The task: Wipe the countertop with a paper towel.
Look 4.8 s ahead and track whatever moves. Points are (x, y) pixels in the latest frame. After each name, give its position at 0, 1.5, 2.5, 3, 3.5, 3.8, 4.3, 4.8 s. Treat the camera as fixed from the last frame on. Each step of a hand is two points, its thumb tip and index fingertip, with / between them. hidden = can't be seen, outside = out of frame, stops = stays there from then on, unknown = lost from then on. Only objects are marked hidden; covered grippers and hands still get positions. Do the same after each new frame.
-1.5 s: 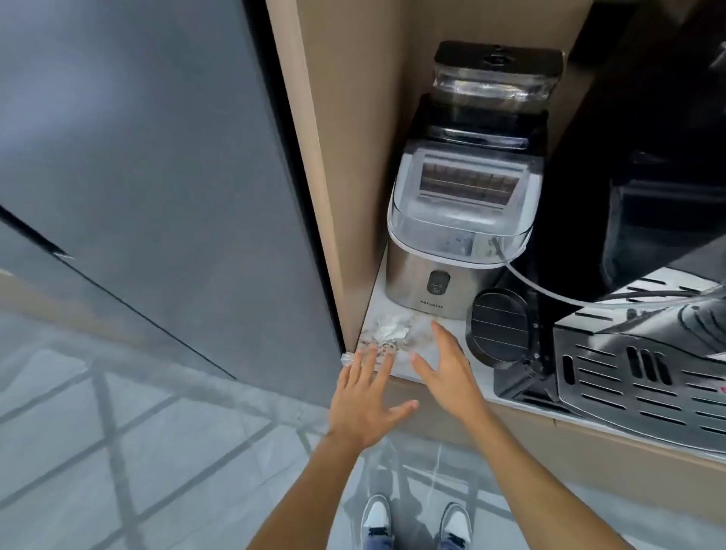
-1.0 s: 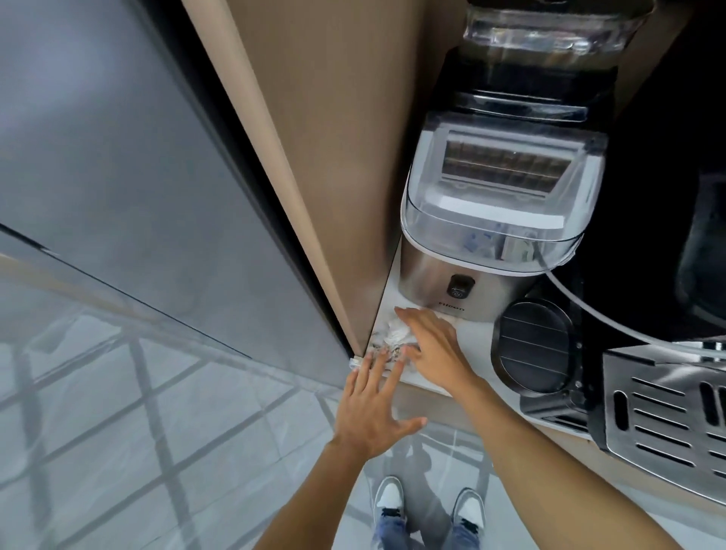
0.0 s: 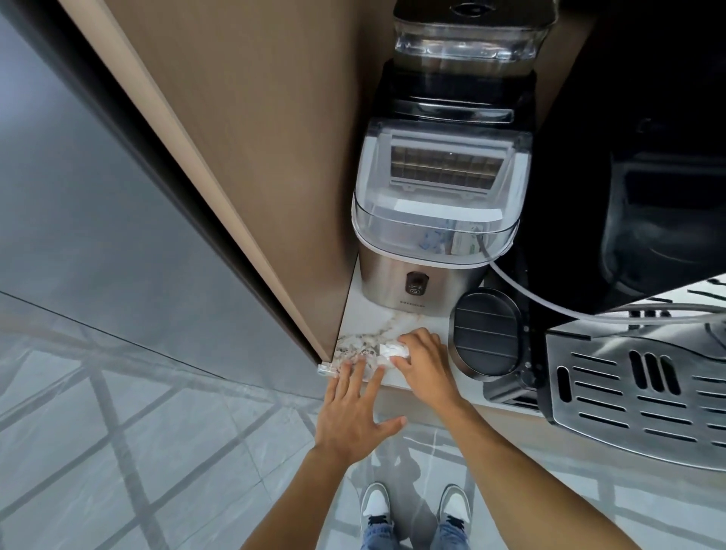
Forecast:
crumpled white paper towel: (394, 352) outside outside outside outside outside outside outside
left hand: (404, 414)/(379, 361) (562, 490)/(519, 418) outside outside outside outside outside outside
right hand: (394, 358)/(399, 341) outside outside outside outside outside outside outside

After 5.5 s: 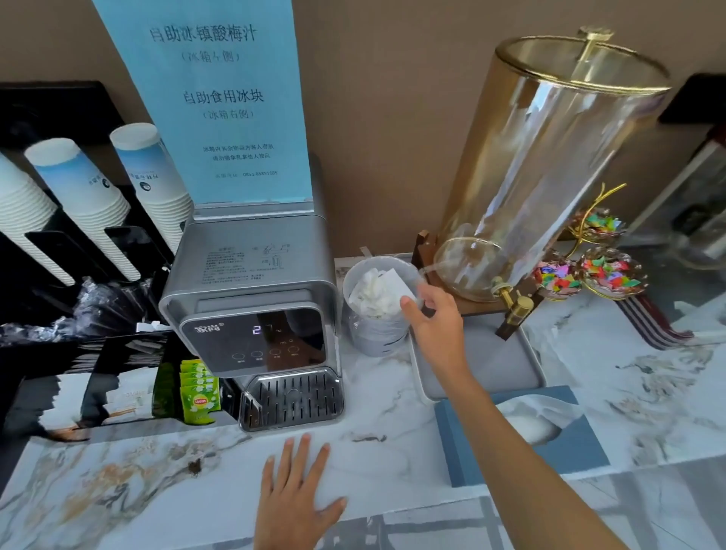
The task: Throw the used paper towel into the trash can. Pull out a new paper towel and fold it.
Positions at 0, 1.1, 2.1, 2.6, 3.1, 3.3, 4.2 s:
white paper towel sheet: (539, 414) (517, 414) (518, 409) (514, 392) (419, 415) (377, 413) (320, 457)
left hand: (340, 493)/(320, 453) (503, 425)/(482, 384) (490, 387)/(489, 402) (472, 361)/(478, 379) (366, 382)/(377, 387) (329, 397)/(340, 397) (270, 438)/(277, 429)
right hand: (404, 298)/(413, 288) (569, 412)/(583, 389) (582, 381)/(583, 391) (581, 351)/(580, 364) (467, 356)/(470, 374) (420, 363)/(420, 377) (354, 439)/(346, 424)

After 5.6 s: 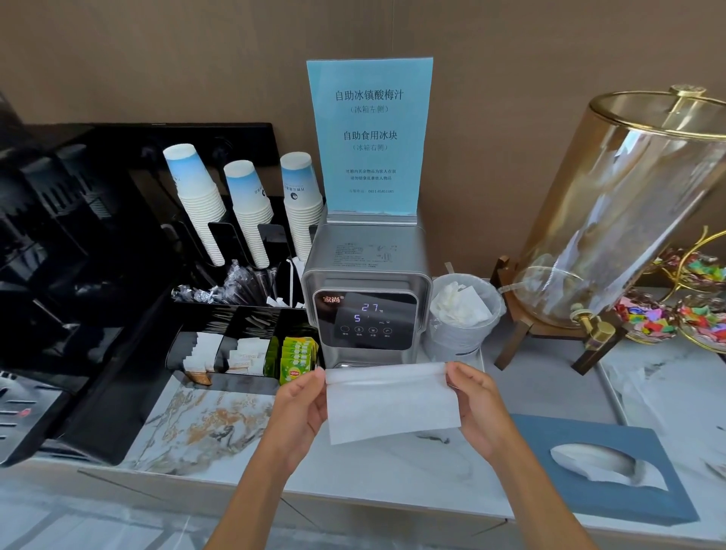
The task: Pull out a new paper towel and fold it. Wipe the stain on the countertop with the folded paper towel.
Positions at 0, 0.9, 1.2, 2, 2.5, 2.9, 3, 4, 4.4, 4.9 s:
white paper towel sheet: (391, 401) (391, 387) (388, 388) (386, 409) (381, 409) (358, 424) (349, 432) (309, 481) (312, 474) (315, 474)
left hand: (324, 372)/(342, 375) (338, 386)/(339, 382) (333, 392)/(339, 387) (337, 393)/(337, 387) (332, 395)/(334, 389) (309, 413)/(313, 412) (303, 426)/(311, 427) (272, 504)/(278, 504) (279, 497)/(287, 498) (288, 498)/(288, 507)
right hand: (443, 367)/(433, 372) (437, 373)/(432, 369) (447, 378)/(431, 373) (433, 384)/(430, 375) (433, 375)/(432, 390) (393, 408)/(394, 406) (385, 410)/(386, 413) (335, 438)/(338, 445) (337, 428)/(344, 436) (346, 433)/(345, 428)

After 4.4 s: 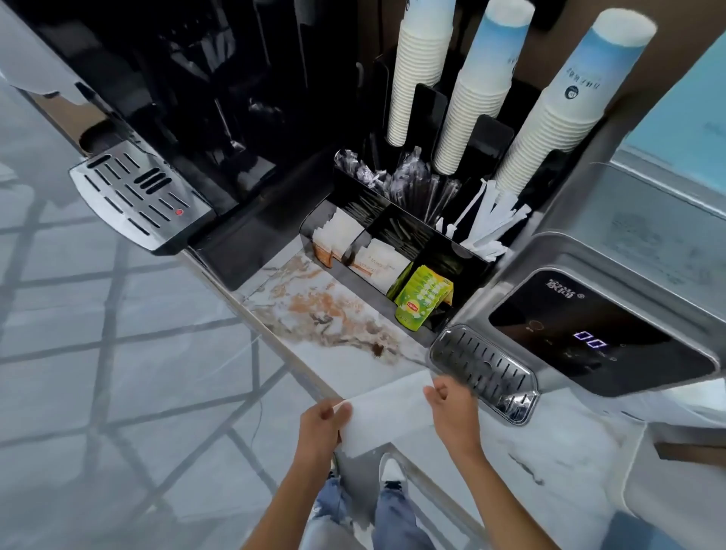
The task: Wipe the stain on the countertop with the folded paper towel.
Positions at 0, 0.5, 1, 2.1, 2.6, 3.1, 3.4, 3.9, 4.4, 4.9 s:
white paper towel sheet: (385, 413) (388, 416) (383, 411) (367, 359) (359, 365) (353, 378) (346, 386) (349, 379) (346, 380) (339, 390)
left hand: (346, 409)/(352, 414) (353, 416)/(349, 423) (355, 405)/(353, 400) (341, 356)/(340, 357) (333, 367)/(330, 366) (327, 382)/(324, 386) (315, 398)/(308, 402) (323, 387)/(317, 375) (309, 398)/(334, 378) (308, 406)/(343, 382)
right hand: (429, 389)/(434, 404) (437, 402)/(438, 396) (394, 417)/(410, 376) (377, 365)/(392, 330) (368, 365)/(379, 327) (364, 377)/(374, 336) (354, 389)/(363, 345) (353, 391)/(359, 348) (345, 397)/(354, 356) (337, 417)/(340, 372)

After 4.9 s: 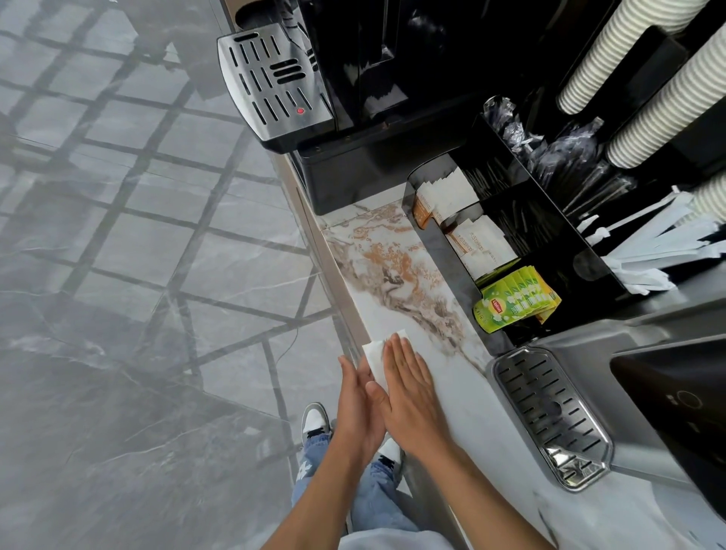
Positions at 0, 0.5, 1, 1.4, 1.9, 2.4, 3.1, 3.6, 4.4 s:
white paper towel sheet: (383, 356) (370, 359) (366, 360) (364, 359) (361, 361) (353, 354) (369, 314) (402, 307) (454, 361)
left hand: (347, 355)/(388, 349) (343, 366)/(384, 360) (345, 370)/(379, 367) (360, 375)/(380, 367) (352, 368)/(376, 364) (346, 370)/(355, 356) (356, 335)/(370, 320) (388, 318)/(400, 296) (436, 352)/(438, 354)
right hand: (372, 380)/(391, 338) (359, 391)/(368, 352) (347, 401)/(360, 369) (352, 399)/(359, 376) (340, 401)/(348, 360) (328, 394)/(334, 352) (350, 352)/(356, 310) (419, 321)/(422, 315) (476, 365)/(465, 356)

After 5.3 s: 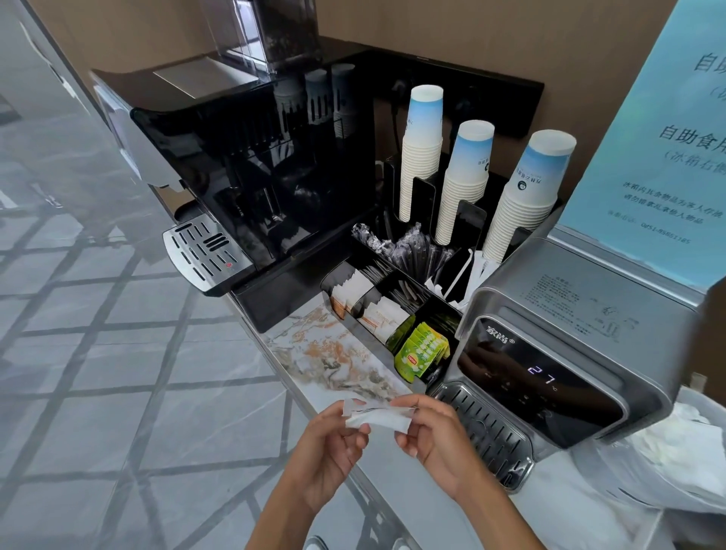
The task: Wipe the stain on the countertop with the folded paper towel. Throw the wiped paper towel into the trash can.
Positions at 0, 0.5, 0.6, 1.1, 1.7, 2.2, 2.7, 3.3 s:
white paper towel sheet: (379, 416) (370, 421) (371, 431) (400, 433) (530, 476) outside outside (689, 441)
left hand: (360, 426)/(366, 411) (357, 430)/(362, 438) (359, 435)/(361, 450) (379, 431)/(387, 425) (497, 464)/(504, 459) (680, 549)/outside (676, 462)/(686, 471) (675, 460)/(697, 463)
right hand: (402, 421)/(390, 410) (384, 423)/(393, 442) (386, 429)/(398, 450) (418, 433)/(411, 429) (549, 502)/(540, 491) outside outside (710, 462)/(714, 462)

